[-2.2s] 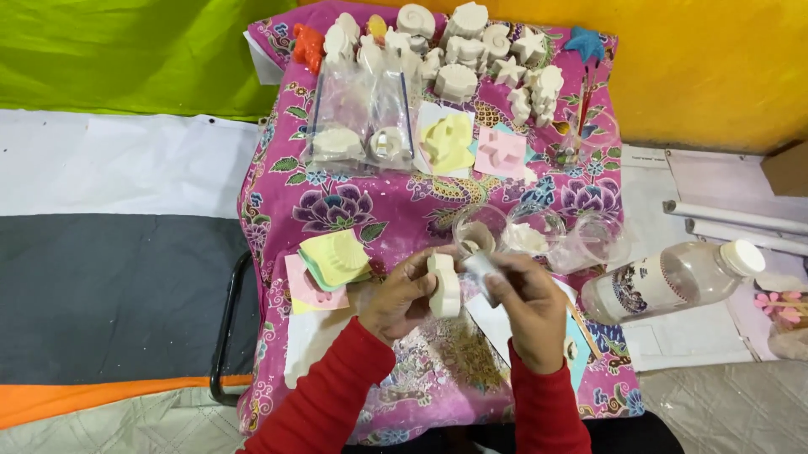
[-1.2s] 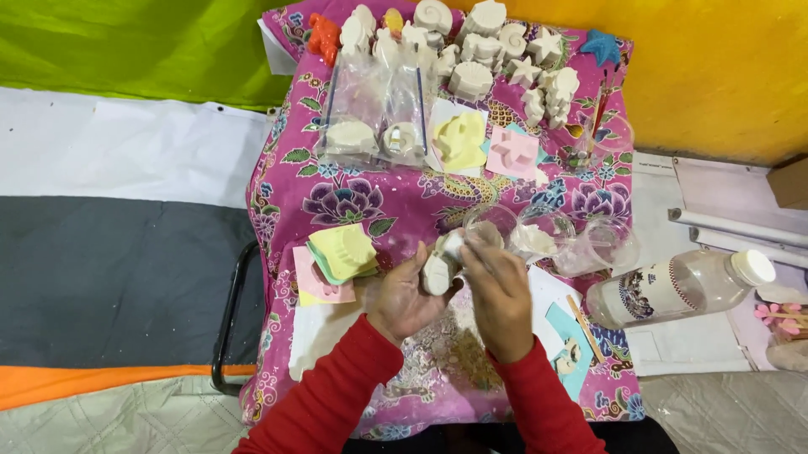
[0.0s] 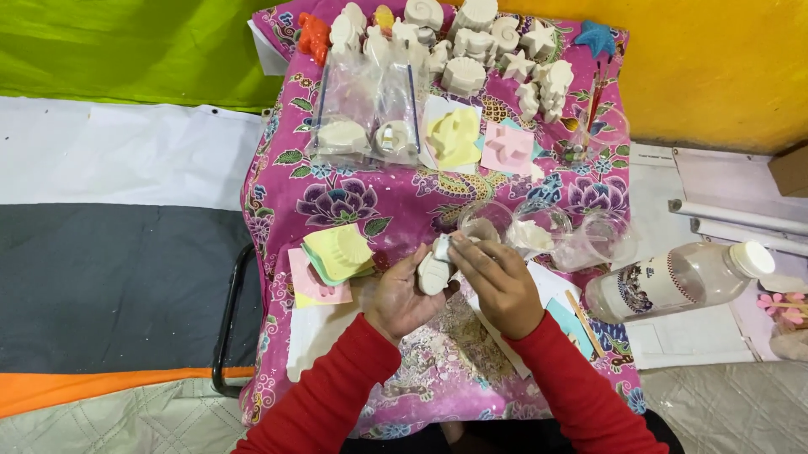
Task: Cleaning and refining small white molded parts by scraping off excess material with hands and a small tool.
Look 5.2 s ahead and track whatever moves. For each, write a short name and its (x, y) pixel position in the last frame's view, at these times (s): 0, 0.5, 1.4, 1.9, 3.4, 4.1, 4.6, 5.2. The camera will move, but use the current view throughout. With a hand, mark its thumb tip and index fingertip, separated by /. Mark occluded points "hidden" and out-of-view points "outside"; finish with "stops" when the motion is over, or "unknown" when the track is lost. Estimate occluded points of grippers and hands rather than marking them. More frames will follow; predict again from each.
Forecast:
white plaster bunny figurine: (433, 270) (430, 260) (430, 262) (429, 264) (422, 263) (420, 267) (419, 257) (419, 270)
small gray sandpaper piece: (443, 248) (423, 294) (472, 300) (457, 241) (432, 240) (424, 248) (416, 278) (425, 247)
left hand: (419, 246)/(445, 235) (416, 243)/(451, 226) (413, 240)/(445, 224) (413, 246)/(441, 224) (384, 229)/(426, 219) (408, 245)/(427, 228) (404, 243)/(421, 224) (408, 242)/(428, 227)
right hand: (463, 259)/(447, 248) (438, 313)/(431, 298) (490, 302)/(475, 285) (472, 261)/(465, 245) (448, 257)/(433, 244) (442, 272)/(424, 255) (444, 300)/(422, 284) (446, 272)/(426, 254)

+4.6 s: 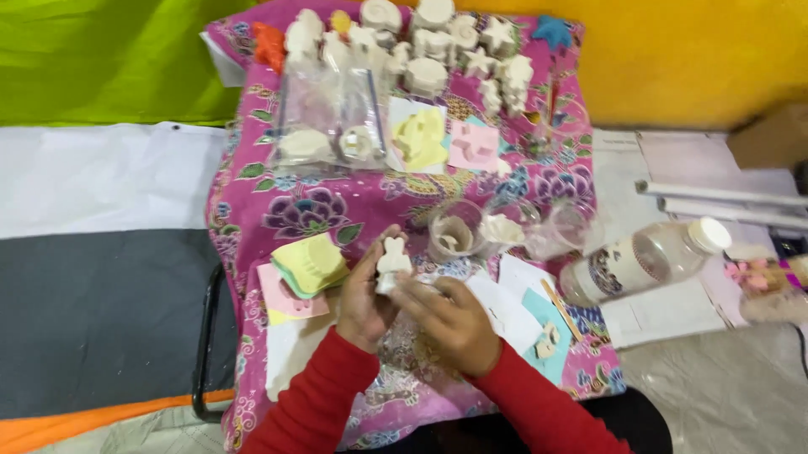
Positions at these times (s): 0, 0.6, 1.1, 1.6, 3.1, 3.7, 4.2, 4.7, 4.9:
small gray sandpaper piece: (390, 282) (402, 249) (400, 283) (398, 255) (440, 287) (440, 279) (386, 239) (418, 271) (389, 244)
right hand: (421, 302)/(396, 289) (420, 274)/(398, 257) (427, 302)/(409, 290) (424, 281)/(403, 262) (466, 311)/(447, 295) (464, 280)/(456, 255) (420, 244)/(399, 236) (451, 285)/(432, 276) (416, 259)/(396, 249)

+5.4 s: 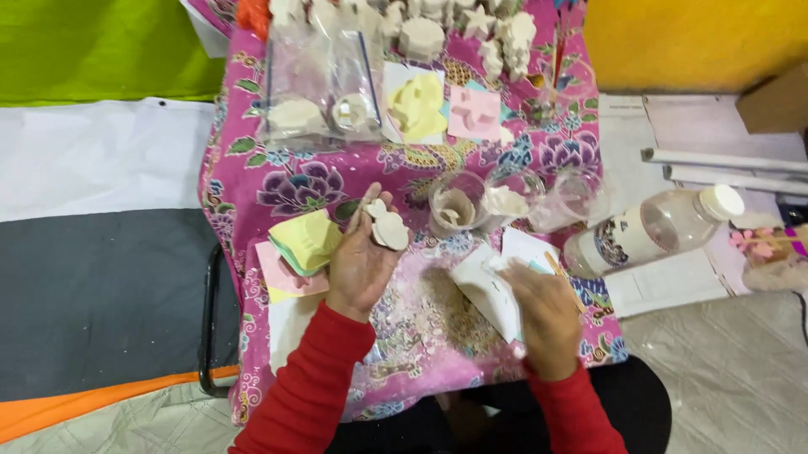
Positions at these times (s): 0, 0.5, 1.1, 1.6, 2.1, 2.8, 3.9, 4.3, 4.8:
white plaster bunny figurine: (388, 227) (417, 248) (446, 262) (419, 304) (388, 259) (423, 303) (425, 305) (431, 302) (416, 309)
small gray sandpaper piece: (497, 266) (529, 257) (519, 288) stops
small clear plastic bag: hidden hidden hidden hidden (349, 317) (353, 329) (358, 321) (383, 313) (396, 307)
left hand: (362, 213)/(374, 187) (416, 239)/(419, 211) (442, 270)/(437, 248) (362, 244)/(369, 246) (328, 242)/(320, 237) (351, 302)/(351, 300) (360, 290)/(359, 261) (366, 271)/(366, 261) (399, 267)/(397, 254)
right hand: (517, 292)/(506, 279) (530, 274)/(546, 258) (442, 286)/(457, 241) (421, 317)/(421, 276) (383, 273)/(390, 243) (423, 312)/(425, 277) (423, 316)/(425, 278) (429, 311)/(433, 274) (417, 327)/(417, 299)

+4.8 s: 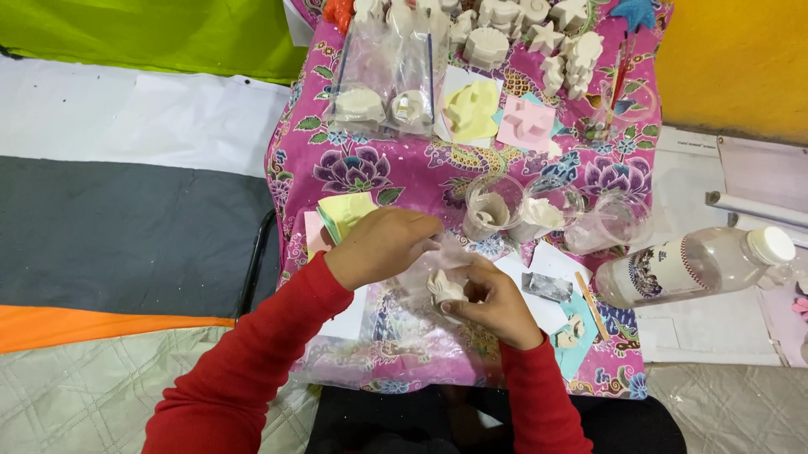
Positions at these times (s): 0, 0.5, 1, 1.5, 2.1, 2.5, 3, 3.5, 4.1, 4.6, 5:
white plaster bunny figurine: (446, 290) (456, 294) (460, 308) (476, 329) (474, 302) (480, 303) (483, 305) (479, 305) (494, 311) (510, 249) (505, 252)
small clear plastic bag: (427, 277) (443, 254) (436, 278) (430, 282) (439, 285) (444, 283) (445, 284) (440, 293) (443, 293) (456, 288) (453, 287)
left hand: (435, 245)/(436, 231) (425, 230)/(420, 185) (419, 237)/(416, 236) (432, 248)/(423, 206) (453, 252)/(452, 227) (458, 259)/(460, 248) (458, 254)/(457, 232) (458, 267)/(466, 260) (443, 267)/(442, 265) (459, 268)/(460, 263) (461, 268)/(460, 267)
right hand: (444, 307)/(448, 281) (446, 313)/(453, 274) (460, 331)/(457, 287) (480, 355)/(473, 312) (478, 322)/(476, 290) (481, 321)/(481, 289) (483, 323)/(484, 291) (486, 328)/(479, 291) (499, 337)/(488, 298) (497, 271)/(529, 229) (496, 274)/(532, 229)

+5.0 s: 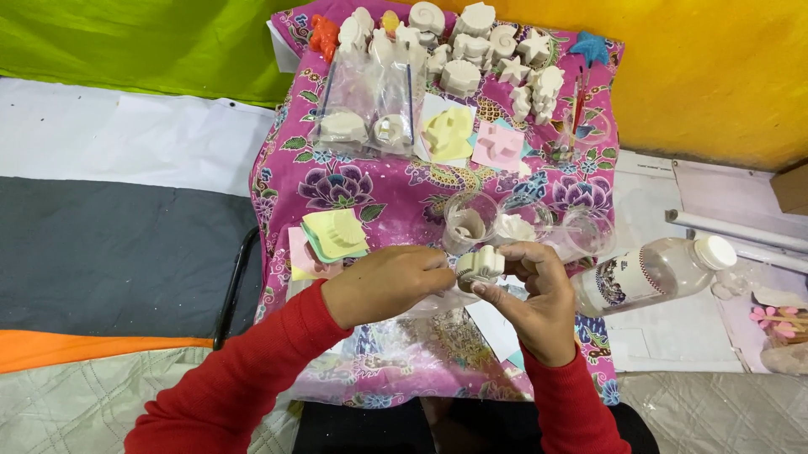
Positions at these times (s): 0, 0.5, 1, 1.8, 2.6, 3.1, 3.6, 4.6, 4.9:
white plaster bunny figurine: (480, 267) (470, 283) (466, 287) (471, 274) (462, 292) (464, 294) (475, 296) (471, 292) (460, 303)
left hand: (440, 284)/(439, 282) (446, 276)/(447, 277) (453, 271)/(447, 244) (459, 255)/(455, 248) (467, 259)/(463, 256) (475, 270)/(471, 263) (477, 271)/(472, 267) (470, 249)/(467, 249) (471, 263)/(463, 261)
right hand: (472, 288)/(504, 246) (463, 304)/(485, 264) (465, 307)/(479, 265) (469, 289)/(486, 249) (459, 304)/(469, 277) (468, 300)/(479, 276) (474, 297)/(481, 277) (483, 287)/(473, 271) (446, 328)/(458, 273)

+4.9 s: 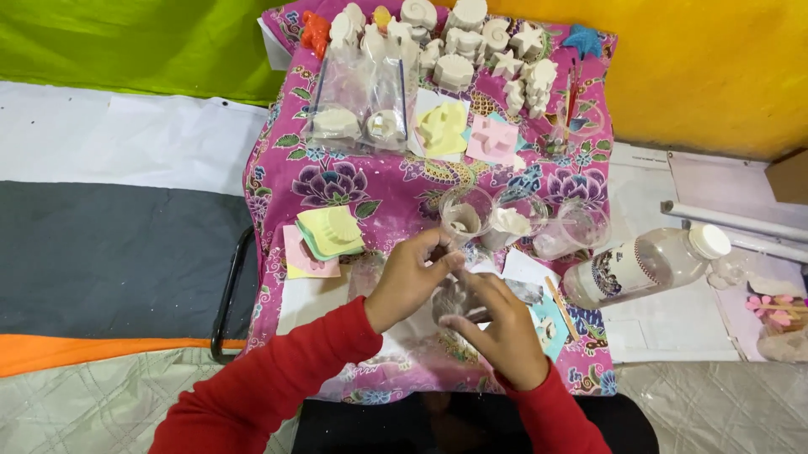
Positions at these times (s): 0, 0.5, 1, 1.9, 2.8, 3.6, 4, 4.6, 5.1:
white plaster bunny figurine: (454, 300) (483, 280) (447, 283) (448, 266) (454, 266) (488, 269) (478, 282) stops
small clear plastic bag: (436, 303) (442, 257) (424, 260) (420, 260) (424, 241) (444, 255) (453, 283) (461, 289) (469, 283)
left hand: (464, 259)/(457, 258) (436, 325)/(405, 275) (415, 264)/(430, 264) (438, 277)/(447, 278) (443, 273)/(433, 243) (417, 249)/(427, 232) (462, 271)/(462, 257) (460, 274)/(457, 268) (478, 289)/(472, 267)
right hand: (441, 326)/(452, 271) (490, 292)/(520, 266) (475, 315)/(476, 280) (460, 296)/(470, 267) (472, 292)/(477, 268) (484, 281)/(499, 267) (480, 295)/(490, 274) (477, 300)/(478, 269) (476, 302)/(488, 283)

